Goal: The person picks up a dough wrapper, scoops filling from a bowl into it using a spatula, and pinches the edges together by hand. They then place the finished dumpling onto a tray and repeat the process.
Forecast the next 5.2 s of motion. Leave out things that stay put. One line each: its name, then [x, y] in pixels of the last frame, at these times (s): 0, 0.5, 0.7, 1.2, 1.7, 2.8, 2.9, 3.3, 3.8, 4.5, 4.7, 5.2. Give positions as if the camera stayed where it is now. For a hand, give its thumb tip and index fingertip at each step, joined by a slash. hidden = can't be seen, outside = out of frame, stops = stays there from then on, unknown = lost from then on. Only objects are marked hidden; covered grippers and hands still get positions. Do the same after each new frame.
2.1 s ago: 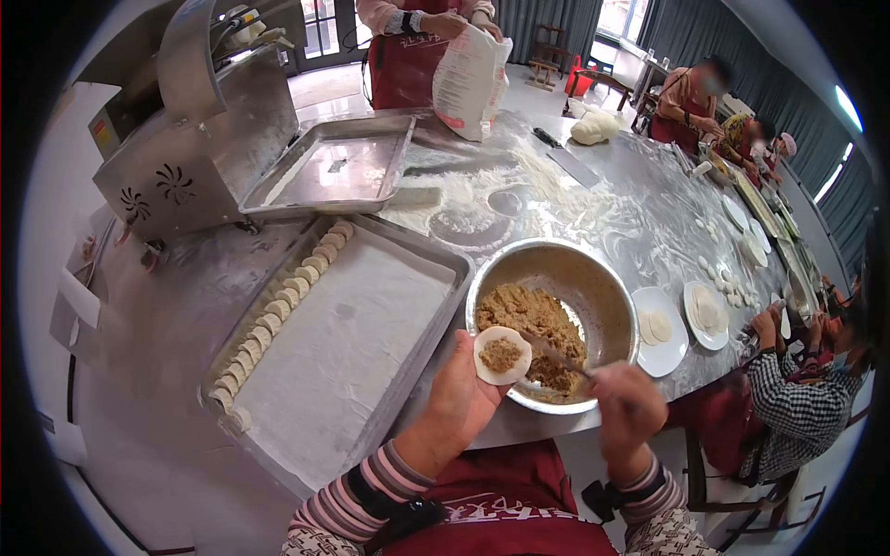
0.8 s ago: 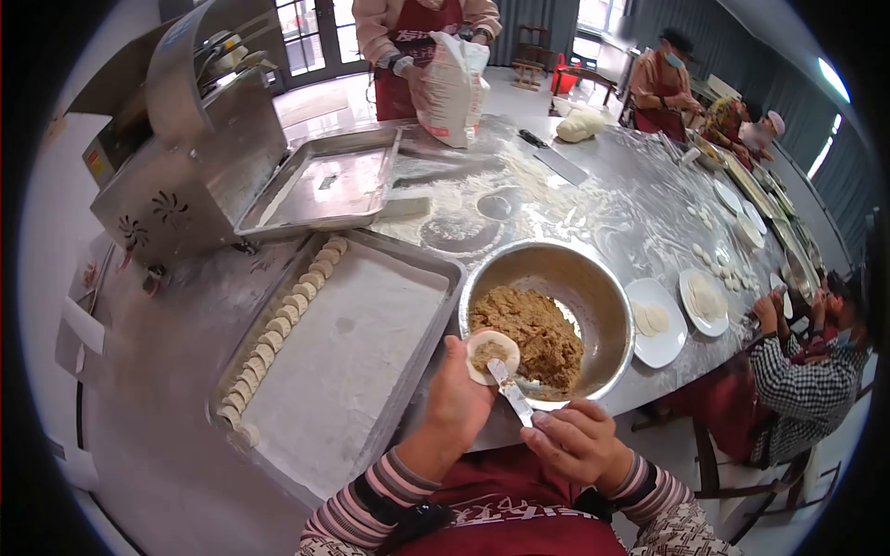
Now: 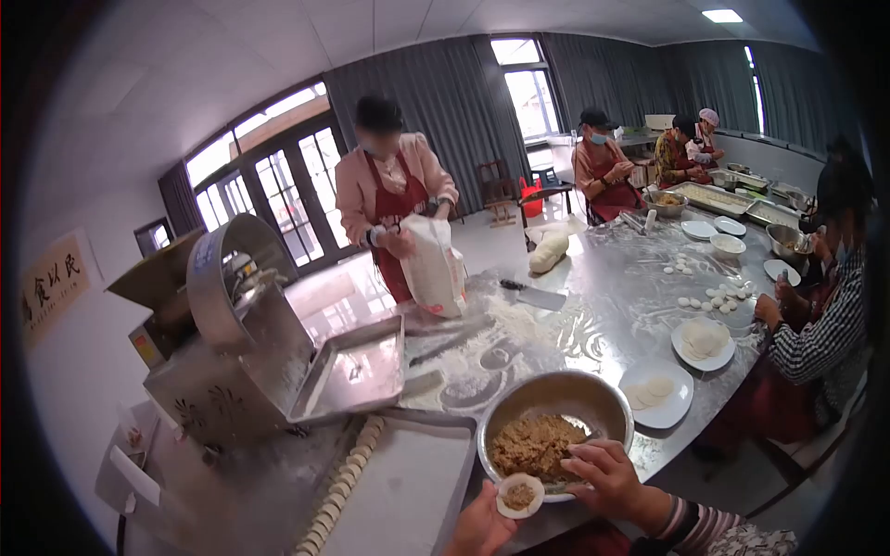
left hand: [486, 480]/[520, 474] [487, 474]/[527, 469] [525, 496]/[537, 480] [520, 501]/[516, 478] [522, 496]/[516, 475] [530, 490]/[526, 475] [532, 493]/[528, 477] [536, 500]/[532, 484] [536, 500]/[532, 486] [530, 500]/[523, 483] [529, 500]/[524, 488] [527, 501]/[516, 481]
right hand: [576, 485]/[571, 460] [544, 500]/[540, 494] [536, 501]/[535, 493] [540, 488]/[533, 461] [565, 465]/[565, 427] [583, 477]/[579, 454] [560, 494]/[553, 473] [542, 499]/[535, 478] [665, 420]/[698, 384] [538, 501]/[529, 490] stops

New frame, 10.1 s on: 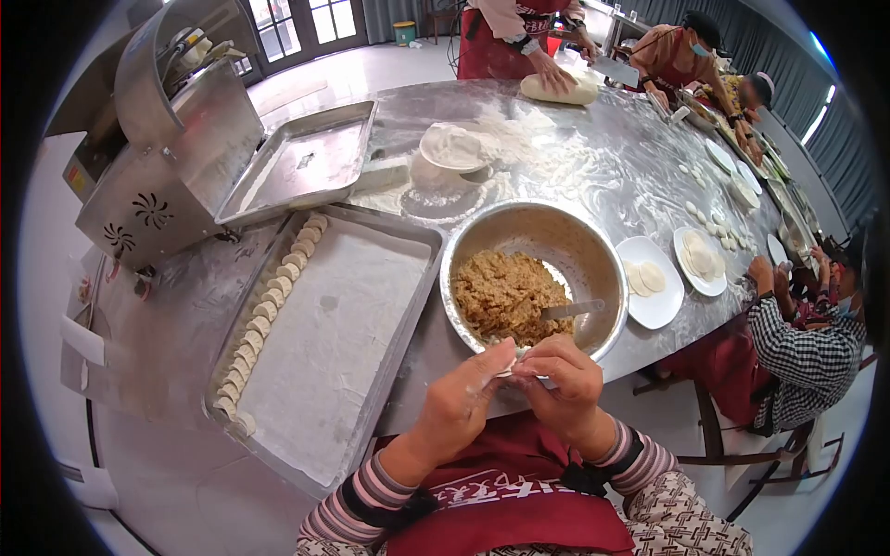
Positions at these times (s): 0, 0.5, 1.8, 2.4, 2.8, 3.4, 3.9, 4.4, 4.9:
round dough wrapper with filling: [512, 363] [497, 363] [498, 367] hidden hidden hidden hidden [484, 362] [486, 363]
left hand: [500, 379]/[507, 344] [497, 378]/[497, 334] [505, 386]/[504, 345] [498, 382]/[493, 352] [490, 385]/[493, 366] [491, 378]/[485, 344] [500, 374]/[491, 339] [503, 366]/[493, 338] [506, 365]/[498, 337]
right hand: [516, 373]/[524, 366] [512, 369]/[513, 356] [501, 381]/[500, 364] [474, 389]/[474, 385] [471, 386]/[468, 382] [478, 378]/[477, 368] [497, 370]/[495, 364] [502, 364]/[500, 348] [503, 361]/[503, 344]

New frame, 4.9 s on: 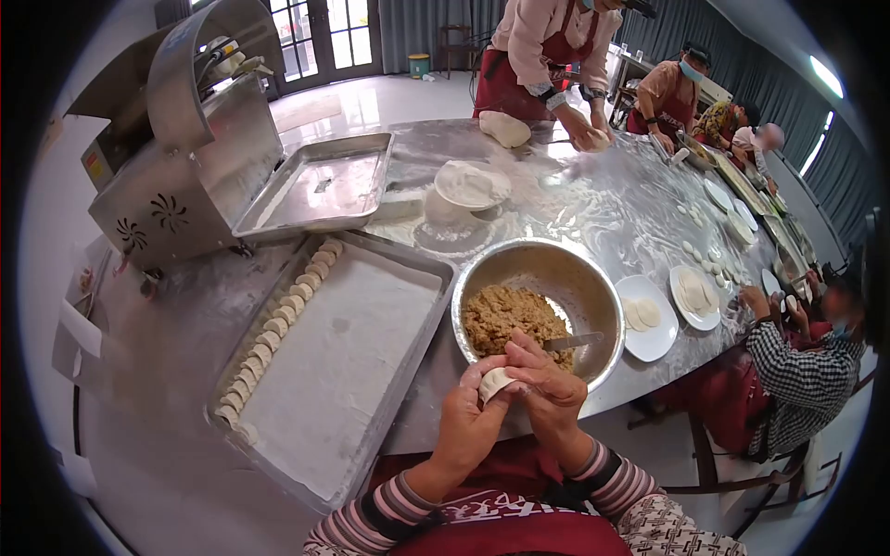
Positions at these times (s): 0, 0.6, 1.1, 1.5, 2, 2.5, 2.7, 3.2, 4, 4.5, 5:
round dough wrapper with filling: [495, 385] [500, 389] [501, 398] [493, 407] hidden hidden hidden hidden hidden hidden hidden
left hand: [514, 387]/[507, 361] [465, 355]/[518, 359] [473, 356]/[523, 366] [479, 354]/[527, 369] [490, 355]/[532, 363] [485, 359]/[522, 375] [484, 360]/[519, 374] [482, 356]/[521, 368] [462, 359]/[506, 373] [463, 361]/[509, 362] [465, 369]/[513, 374]
right hand: [510, 384]/[512, 368] [511, 392]/[508, 375] [509, 396]/[496, 388] [508, 409]/[494, 399] [502, 421]/[494, 410] [504, 428]/[505, 425] [499, 434]/[500, 430] [494, 434]/[495, 433] [492, 421]/[493, 417] [497, 411]/[494, 400] [494, 408]/[483, 397]

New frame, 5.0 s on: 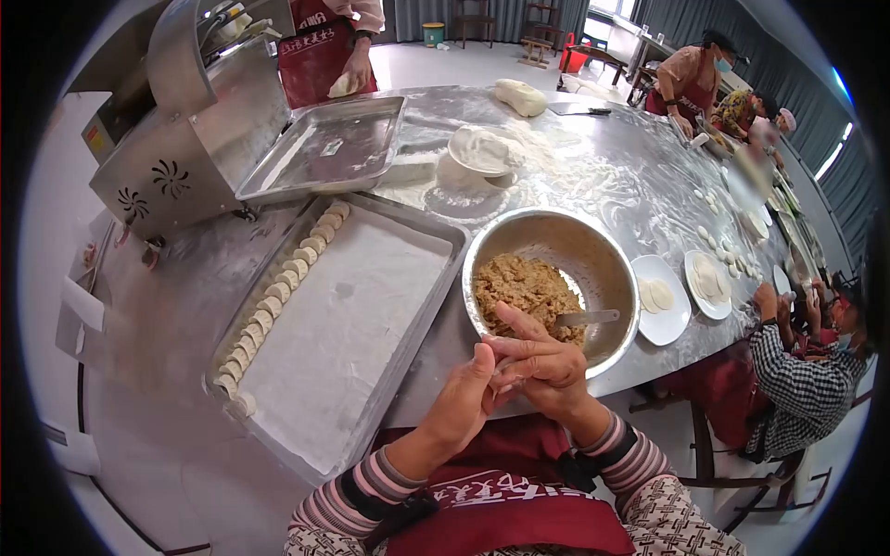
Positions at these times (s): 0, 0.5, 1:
left hand: [476, 341]/[525, 350] [464, 342]/[512, 338] [471, 343]/[510, 334]
right hand: [504, 385]/[494, 372] [498, 376]/[489, 359] [499, 368]/[500, 351]

